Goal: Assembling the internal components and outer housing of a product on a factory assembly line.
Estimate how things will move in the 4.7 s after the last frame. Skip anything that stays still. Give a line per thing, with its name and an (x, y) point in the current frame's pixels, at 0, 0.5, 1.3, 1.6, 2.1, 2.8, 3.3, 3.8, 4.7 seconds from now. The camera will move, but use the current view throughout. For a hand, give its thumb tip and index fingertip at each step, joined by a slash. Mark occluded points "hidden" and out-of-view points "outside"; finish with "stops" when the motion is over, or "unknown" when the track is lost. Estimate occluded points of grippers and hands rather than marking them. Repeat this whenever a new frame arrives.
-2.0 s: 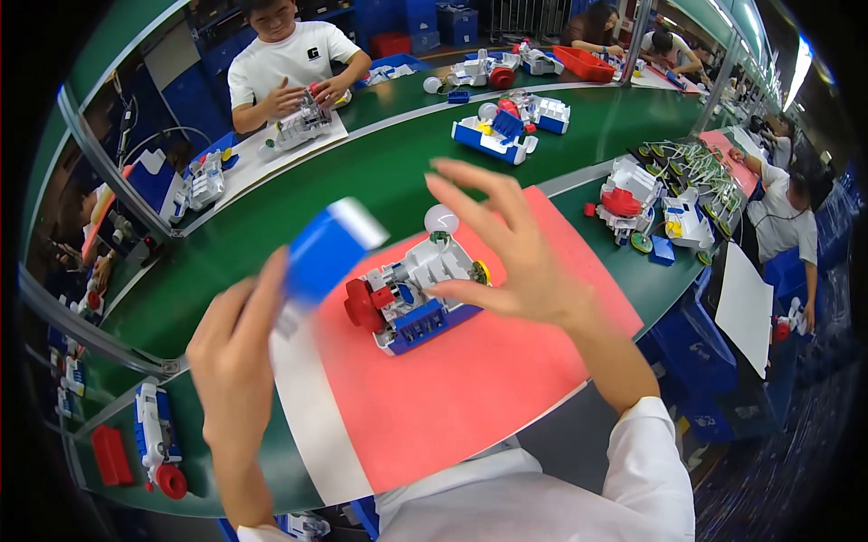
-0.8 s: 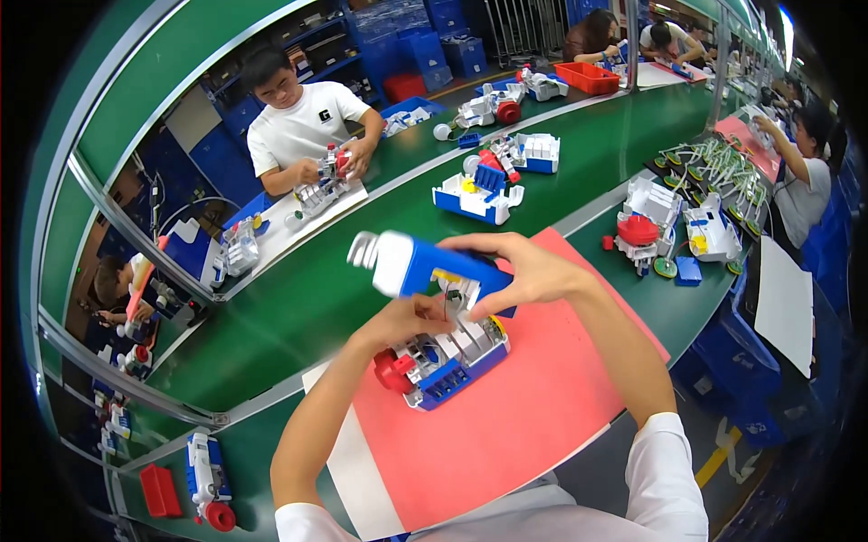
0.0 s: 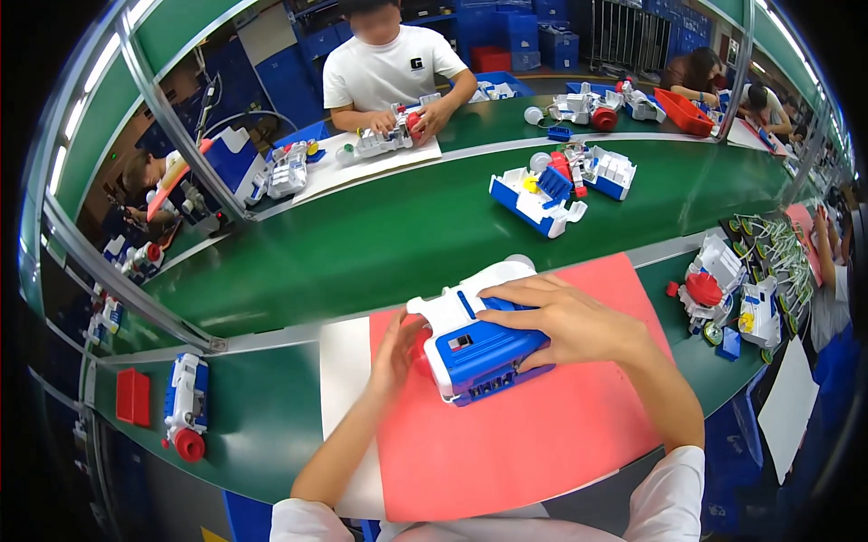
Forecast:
blue and white housing cover: (477, 332) (481, 346) (498, 355) (500, 409) (507, 414) (375, 462) (311, 433) (315, 436) (264, 269)
housing base assembly with bulb and red wheel: (483, 379) (491, 388) (497, 360) (498, 374) (508, 388) (373, 421) (320, 401) (314, 408) (258, 257)
white and blue ribbed housing base: (610, 172) (610, 172) (610, 172) (610, 172) (610, 172) (610, 172) (610, 172) (610, 172) (482, 187)
left hand: (393, 316)/(410, 305) (441, 336)/(427, 310) (459, 347)/(434, 303) (457, 419)/(437, 341) (471, 426)/(460, 357) (339, 415)/(349, 341) (291, 418)/(330, 362) (328, 421)/(301, 354) (277, 252)/(247, 227)
right hand: (526, 365)/(482, 320) (533, 371)/(487, 330) (517, 297)/(549, 269) (524, 398)/(543, 328) (514, 407)/(546, 345) (392, 469)/(452, 354) (357, 477)/(412, 372) (384, 416)/(388, 330) (485, 225)/(496, 202)

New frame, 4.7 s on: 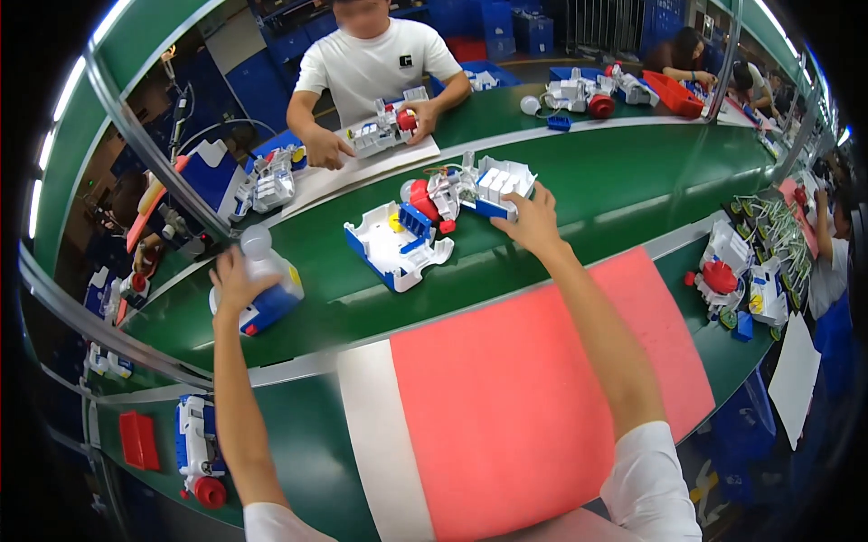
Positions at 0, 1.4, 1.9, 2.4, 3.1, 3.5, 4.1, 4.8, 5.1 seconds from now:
blue and white housing cover: (269, 293) (230, 373) stops
housing base assembly with bulb and red wheel: (260, 279) (226, 370) stops
white housing cover with yellow insert: (393, 247) (495, 490) (534, 501) stops
white and blue ribbed housing base: (502, 187) (651, 381) stops
motor mechanism with red wheel: (433, 198) (433, 198) (543, 413) (599, 445) (621, 449) (637, 452) (620, 392) (555, 415) (533, 406)
white light bulb: (410, 191) (504, 395) (648, 383) (507, 362) (583, 435) (636, 506) (647, 522) (765, 388) (702, 442)
blue battery holder: (415, 221) (415, 221) (415, 221) (415, 221) hidden hidden (664, 430) (652, 421) (652, 421)
left hand: (279, 270)/(243, 246) (441, 511)/(409, 477) (534, 428)/(520, 385) (586, 468)/(619, 433) (595, 485)/(612, 459) (547, 483)/(584, 459) (609, 409)/(636, 371) (509, 470)/(545, 409) (500, 468)/(511, 386)
right hand: (500, 225)/(509, 200) (487, 398)/(479, 361) (576, 386)/(574, 335) (487, 372)/(478, 329) (571, 474)/(557, 428) (605, 534)/(614, 519) (589, 521)/(629, 505) (659, 350)/(674, 301) (613, 442)/(617, 417)

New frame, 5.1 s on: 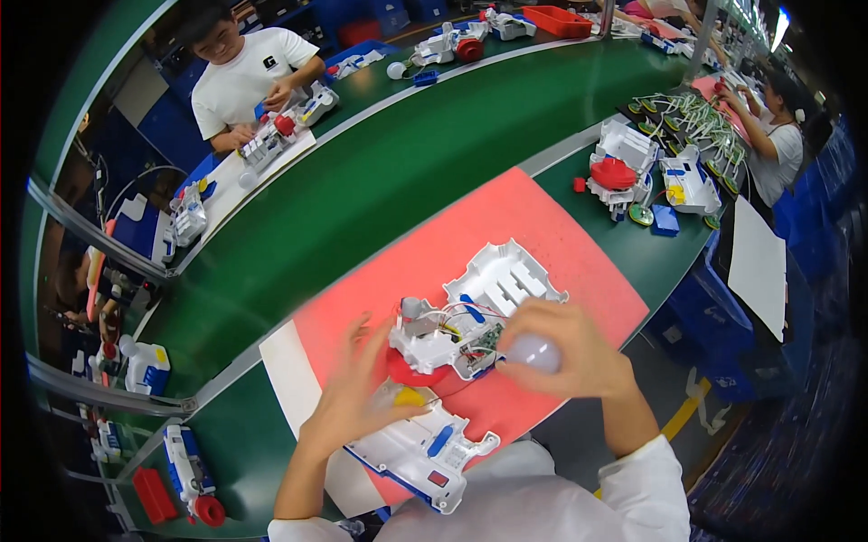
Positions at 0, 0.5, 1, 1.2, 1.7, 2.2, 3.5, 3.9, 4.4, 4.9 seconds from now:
motor mechanism with red wheel: (420, 348) (421, 354) (396, 331) (401, 318) (410, 317) (425, 323) (425, 323) (425, 323) (401, 316) (430, 336)
white light bulb: (533, 352) (578, 336) (615, 320) (614, 368) (531, 207) (521, 214) (510, 218) (516, 221) (503, 219) (503, 219)
left hand: (420, 417)/(397, 334) (425, 399)/(400, 328) (403, 367)/(374, 313) (408, 352)/(385, 301) (387, 324)/(374, 280) (504, 280)/(481, 259) (515, 269)/(477, 268) (515, 274)/(481, 265) (408, 346)/(388, 292) (427, 363)/(423, 299)
right hand: (513, 368)/(505, 341) (497, 295)/(498, 290) (608, 294)/(615, 294) (596, 360)/(617, 341) (501, 198)/(516, 185) (510, 216)/(504, 201) (509, 213)/(508, 197) (516, 221)/(512, 203) (518, 216)/(513, 188) (483, 350)/(432, 254)

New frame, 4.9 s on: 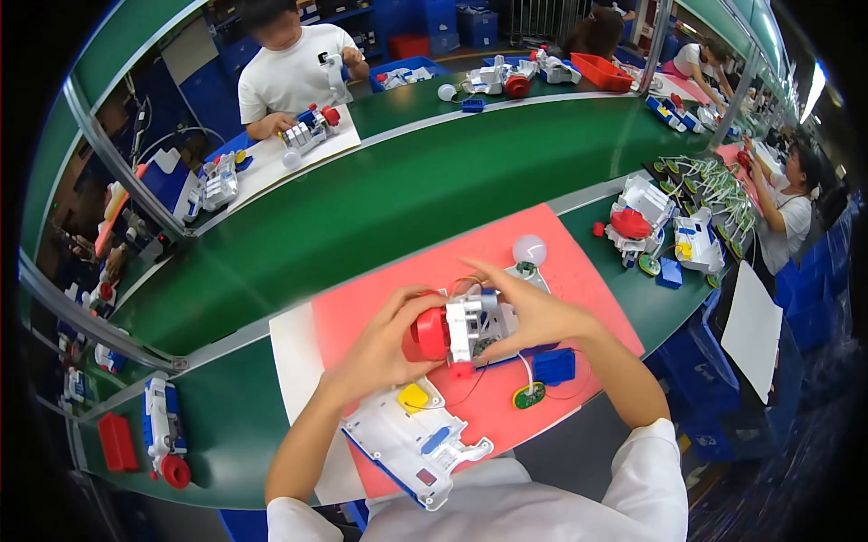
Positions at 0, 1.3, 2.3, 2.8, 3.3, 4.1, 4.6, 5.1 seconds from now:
white and blue ribbed housing base: (509, 318) (509, 318) (509, 318) (509, 318) (509, 318) (477, 316) (474, 306) (475, 299)
motor mechanism with red wheel: (450, 332) (466, 303) (453, 334) (458, 327) (448, 318) (426, 319) (431, 319) (437, 311)
white light bulb: (529, 252) (529, 252) (529, 252) (529, 252) (529, 252) (518, 232) (500, 221) (480, 227)
left hand: (434, 363)/(443, 303) (510, 370)/(452, 330) (513, 423)/(508, 382) (451, 349)/(442, 311) (446, 350)/(429, 294) (431, 372)/(427, 310) (428, 368)/(420, 303) (407, 355)/(422, 309)
right hand: (489, 359)/(458, 265) (480, 333)/(475, 259) (488, 358)/(457, 297) (497, 359)/(482, 278) (489, 357)/(473, 299) (469, 314)/(451, 294) (468, 303)/(442, 280) (461, 309)/(422, 290)

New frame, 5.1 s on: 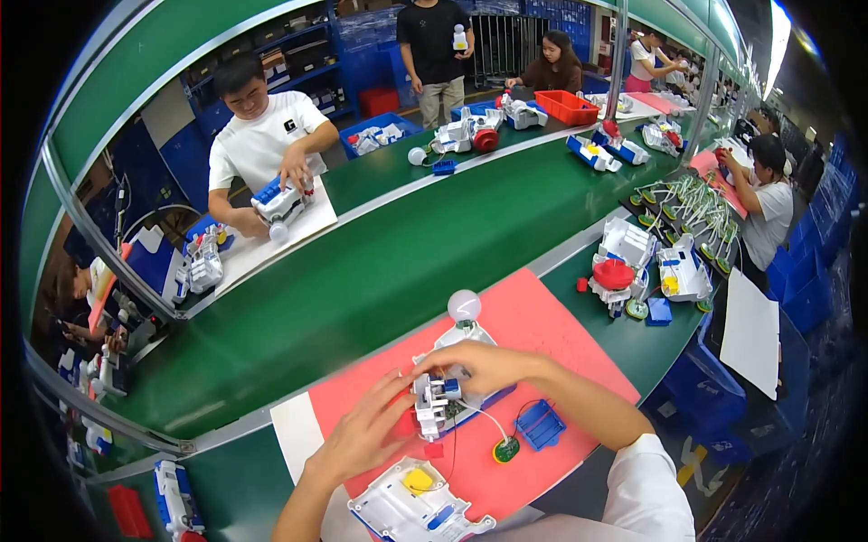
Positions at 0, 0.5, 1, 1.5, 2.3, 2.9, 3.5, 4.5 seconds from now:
white and blue ribbed housing base: (468, 366) (468, 366) (468, 366) (468, 366) (468, 366) (468, 366) (474, 379) (431, 374)
motor mechanism with red wheel: (430, 404) (404, 400) (407, 398) (403, 392) (413, 388) (404, 400) (406, 406) (371, 378)
white light bulb: (464, 306) (464, 306) (464, 306) (464, 306) (464, 306) (464, 306) (482, 307) (442, 301)
blue battery holder: (540, 424) (540, 424) (540, 424) (540, 424) (540, 424) (540, 424) (540, 424) (523, 418)
left hand: (407, 436)/(416, 395) (408, 428)/(391, 376) (417, 422)/(394, 377) (422, 410)/(388, 370) (499, 430)/(444, 407) (476, 456)/(465, 434) (441, 436)/(396, 381) (369, 382)/(356, 361)
right hand: (454, 388)/(414, 374) (451, 391)/(449, 384) (464, 402)/(463, 397) (442, 416)/(408, 357) (450, 401)/(418, 344) (447, 415)/(412, 369) (468, 434)/(447, 400) (534, 426)/(523, 401)

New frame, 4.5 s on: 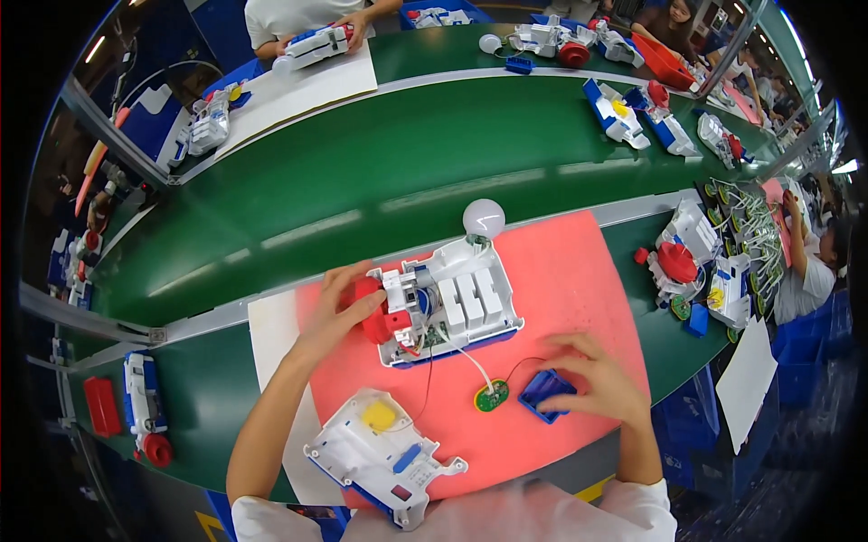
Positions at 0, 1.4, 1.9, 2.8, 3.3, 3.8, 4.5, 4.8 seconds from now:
motor mechanism with red wheel: (387, 306) (432, 375) stops
blue battery holder: (547, 394) (504, 463) (547, 221) (558, 342) (333, 302) (507, 310) (481, 289) (484, 286)
round yellow button with green circuit board: (491, 396) (505, 359) (504, 361) (511, 290) (506, 329) (523, 331) (498, 352) (495, 336)
left hand: (378, 300)/(367, 266) (488, 422)/(494, 403) (512, 286)/(523, 264) (516, 344)/(509, 333) (467, 297)/(482, 294) (536, 272)/(556, 263) (495, 339)/(490, 284) (506, 332)/(512, 329)
right hand: (549, 401)/(548, 369) (500, 374)/(493, 336) (490, 387)/(502, 345) (492, 290)/(489, 279) (525, 352)/(511, 306) (506, 340)/(547, 293) (501, 368)/(495, 355) (498, 364)/(485, 333)

